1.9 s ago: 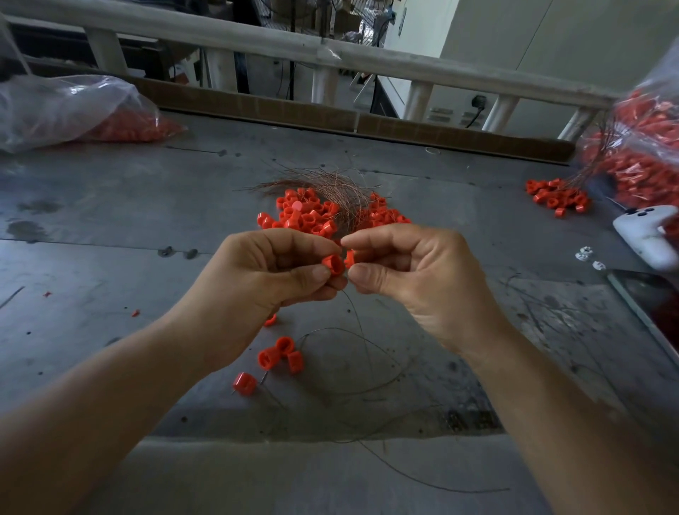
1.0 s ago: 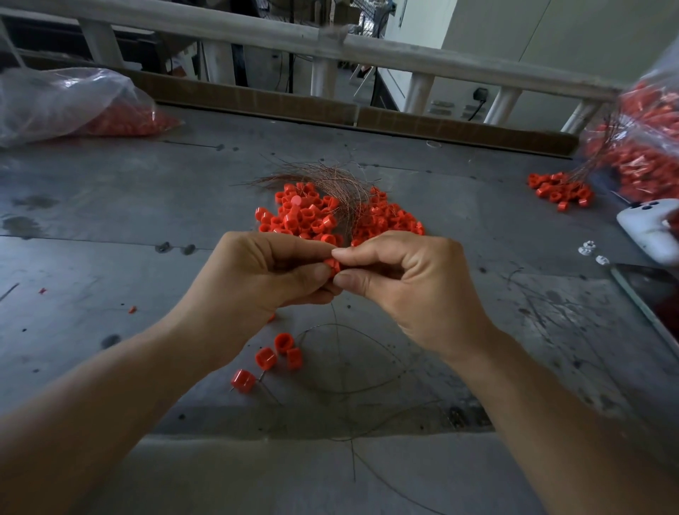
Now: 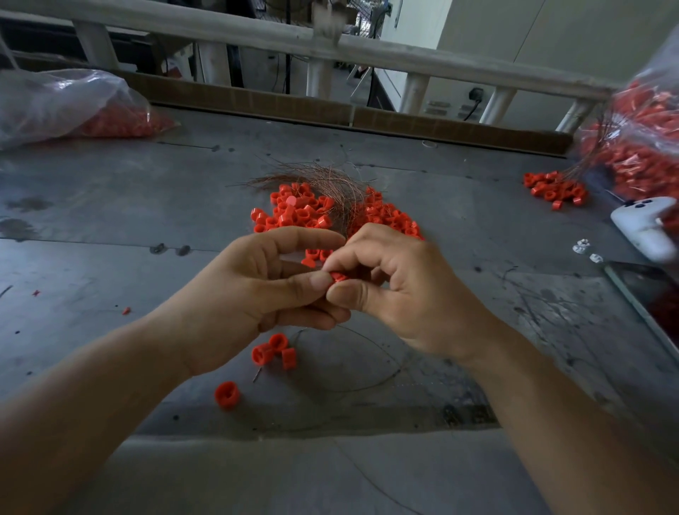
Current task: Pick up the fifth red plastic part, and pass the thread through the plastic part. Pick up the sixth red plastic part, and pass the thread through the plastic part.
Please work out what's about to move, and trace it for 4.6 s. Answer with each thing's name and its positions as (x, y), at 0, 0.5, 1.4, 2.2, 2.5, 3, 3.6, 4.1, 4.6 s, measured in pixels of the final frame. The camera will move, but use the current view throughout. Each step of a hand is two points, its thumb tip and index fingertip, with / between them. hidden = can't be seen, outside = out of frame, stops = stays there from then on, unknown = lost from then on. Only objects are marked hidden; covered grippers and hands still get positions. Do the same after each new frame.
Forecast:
red plastic cap: (338, 277) (335, 279) (308, 262) (285, 327) stops
thin copper thread: hidden hidden hidden (409, 370) (409, 389) stops
left hand: (331, 280)/(350, 247) (341, 296)/(350, 215) (310, 286)/(309, 251) (298, 276)/(297, 277) (262, 251)/(251, 214) (259, 239)/(258, 230) (296, 252)/(297, 245) (292, 251)/(303, 241) (316, 272)/(348, 248)
right hand: (318, 291)/(310, 275) (314, 287)/(316, 286) (342, 256)/(348, 270) (328, 304)/(336, 309) (335, 292)/(344, 300) (345, 277)/(355, 289) (318, 260)/(330, 228) (342, 230)/(342, 211) (291, 279)/(288, 217)

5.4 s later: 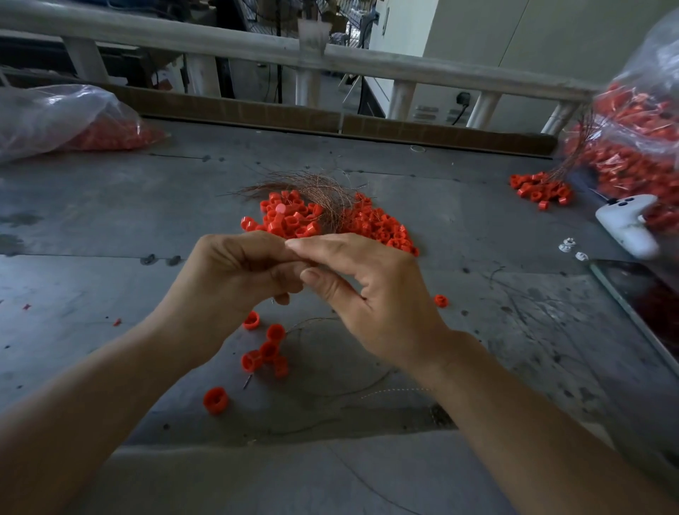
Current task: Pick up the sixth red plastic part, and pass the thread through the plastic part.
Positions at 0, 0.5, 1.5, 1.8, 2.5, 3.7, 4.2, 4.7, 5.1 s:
red plastic cap: hidden (299, 261) (301, 255) (305, 254) (310, 252) (312, 254) (308, 249) (316, 259) (315, 260)
thin copper thread: (318, 319) (342, 320) (346, 320) (346, 321) (351, 322) (351, 322) (351, 321) (351, 320) (382, 297)
left hand: (313, 277)/(324, 263) (307, 280)/(332, 241) (306, 275)/(322, 245) (300, 273)/(318, 239) (299, 283)/(324, 228) (294, 270)/(325, 229) (296, 273)/(326, 242) (303, 275)/(335, 251) (301, 277)/(329, 249)
right hand: (303, 266)/(293, 233) (316, 257)/(307, 233) (339, 241)/(332, 238) (341, 242)/(336, 242) (334, 253)/(328, 256) (334, 256)/(326, 257) (322, 265)/(344, 235) (309, 284)/(337, 256) (388, 240)/(383, 243)

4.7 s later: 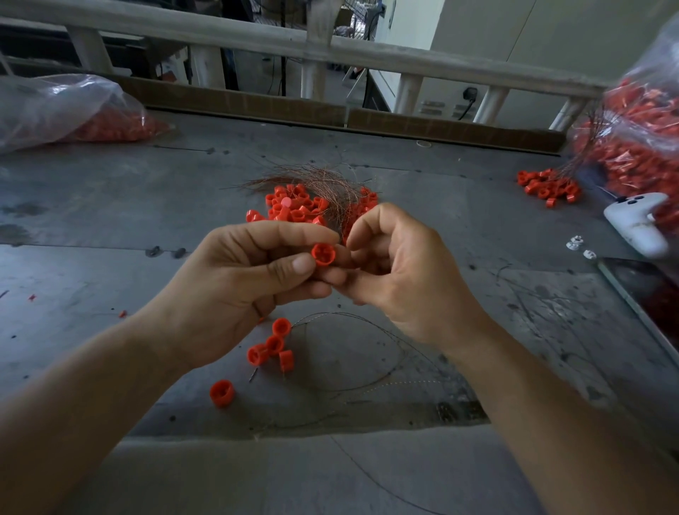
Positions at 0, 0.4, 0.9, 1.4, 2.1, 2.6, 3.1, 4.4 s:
small red plastic insert: hidden hidden (384, 257) (385, 241) (339, 245) (321, 258) (322, 256) (323, 264)
thin copper thread: (359, 316) (390, 294) (388, 298) (396, 300) (372, 292) hidden hidden hidden
left hand: (311, 270)/(343, 246) (308, 272)/(337, 244) (312, 275)/(341, 250) (314, 278)/(338, 258) (311, 271)/(332, 253) (312, 273)/(325, 248) (312, 271)/(329, 247) (314, 277)/(338, 260)
right hand: (315, 279)/(344, 252) (394, 236)/(389, 239) (381, 258)/(384, 252) (363, 249)/(373, 238) (331, 252)/(327, 227) (318, 263)/(313, 234) (325, 258)/(319, 233) (319, 270)/(315, 245)

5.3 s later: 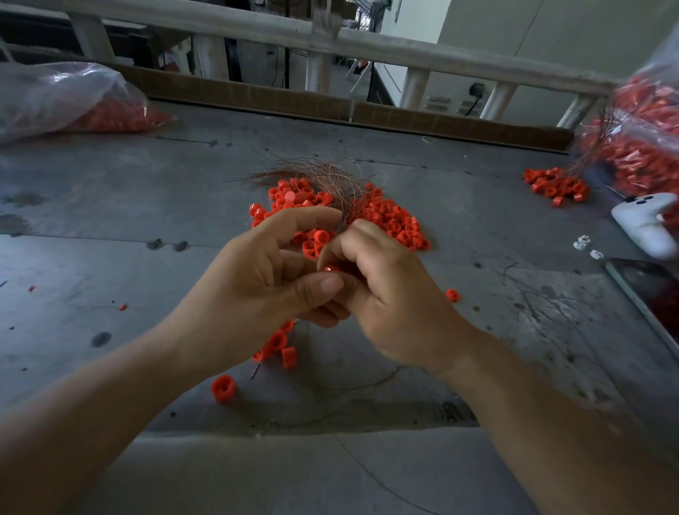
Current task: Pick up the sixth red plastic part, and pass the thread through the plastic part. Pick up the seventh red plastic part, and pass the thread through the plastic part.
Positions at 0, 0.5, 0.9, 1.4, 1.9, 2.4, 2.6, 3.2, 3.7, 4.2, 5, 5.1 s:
red plastic cap: (330, 270) (330, 261) (332, 256) (333, 258) (304, 235) (274, 298) (267, 313) (274, 331) stops
red plastic cap: hidden hidden hidden hidden hidden hidden hidden (270, 243) (269, 252) (248, 260) hidden hidden
thin copper thread: hidden hidden (367, 316) (367, 316) (365, 317) (365, 317) (318, 314) (385, 318) stops
left hand: (342, 288)/(348, 217) (340, 281)/(340, 215) (343, 287)/(340, 216) (338, 277)/(347, 221) (294, 245)/(329, 224) (292, 292)/(312, 287) (282, 286)/(310, 284) (283, 251)/(269, 227) (261, 233)/(267, 233) (268, 258)/(270, 232) (277, 249)/(276, 249) (281, 246)/(287, 239)
right hand: (314, 273)/(314, 272) (315, 265)/(312, 261) (322, 263)/(314, 217) (338, 244)/(312, 232) (324, 265)/(311, 253) (331, 287)/(324, 284) (322, 307)/(315, 302) (359, 250)/(360, 256) (375, 234)/(376, 246) (369, 240)/(374, 250) (335, 233)/(339, 217) (343, 227)/(342, 214)

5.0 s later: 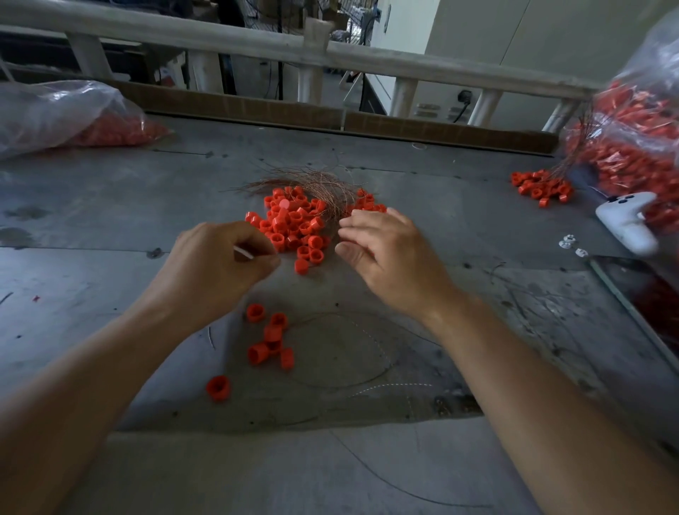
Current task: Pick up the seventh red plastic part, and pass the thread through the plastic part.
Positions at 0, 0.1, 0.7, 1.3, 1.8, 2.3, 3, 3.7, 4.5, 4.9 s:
red plastic cap: hidden hidden hidden hidden hidden (303, 252) (311, 254) (318, 259) (314, 248) (320, 255)
thin copper thread: (403, 356) (402, 355) (408, 394) (402, 344) stops
left hand: (277, 257)/(276, 257) (280, 254)/(286, 247) (330, 274)/(338, 262) (297, 254)/(313, 238) (315, 278)/(323, 251) (308, 277)/(319, 238) (311, 278)/(329, 240) (309, 279)/(342, 239) (305, 271)/(328, 240) (307, 273)/(334, 251)
right hand: (332, 240)/(335, 225) (339, 235)/(338, 222) (296, 268)/(289, 221) (345, 238)/(336, 231) (330, 247)/(324, 242) (351, 226)/(356, 234) (337, 246)/(340, 254) (328, 257)/(337, 261) (338, 256)/(344, 242) (322, 270)/(337, 257)

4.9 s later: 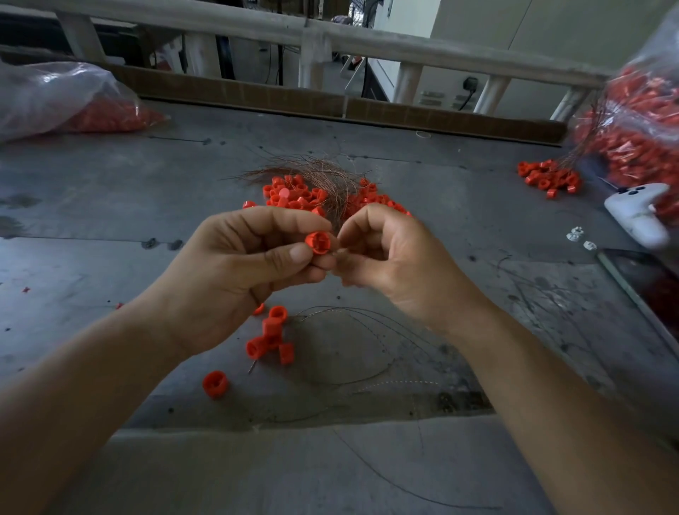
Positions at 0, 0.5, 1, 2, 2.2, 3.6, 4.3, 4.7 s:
red plastic cap: (318, 243) (316, 241) (319, 245) (312, 244) (313, 246) (321, 257) (323, 269) (324, 270)
small red plastic insert: hidden (397, 234) (392, 222) (334, 235) (323, 245) (326, 256) hidden hidden
thin copper thread: (401, 340) (395, 323) (397, 324) (384, 316) (384, 318) (388, 326) (390, 331) (372, 339)
left hand: (305, 262)/(333, 239) (304, 259)/(331, 235) (311, 263)/(336, 239) (307, 259)/(334, 235) (309, 265)/(323, 244) (318, 273)/(341, 262) (330, 287)/(336, 262) (351, 290)/(341, 226)
right hand: (321, 260)/(336, 246) (395, 234)/(386, 217) (389, 221)/(384, 217) (321, 249)/(323, 226) (311, 260)/(313, 232) (314, 268)/(316, 234) (307, 281)/(297, 235) (302, 273)/(311, 270)

